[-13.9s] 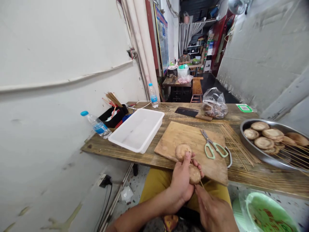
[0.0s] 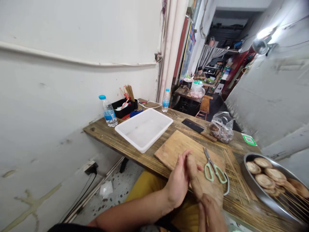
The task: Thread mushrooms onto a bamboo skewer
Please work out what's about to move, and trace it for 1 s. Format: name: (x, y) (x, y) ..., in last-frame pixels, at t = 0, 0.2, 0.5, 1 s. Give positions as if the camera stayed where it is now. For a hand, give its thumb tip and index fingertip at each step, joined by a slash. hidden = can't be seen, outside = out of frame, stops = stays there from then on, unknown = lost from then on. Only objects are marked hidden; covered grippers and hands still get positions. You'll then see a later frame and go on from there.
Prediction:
two mushroom caps on paired bamboo skewers: (196, 182) (206, 185) (203, 186) (194, 171)
left hand: (182, 154)/(192, 152) (198, 161)/(200, 156) (196, 159)/(198, 158) (201, 162)/(198, 161)

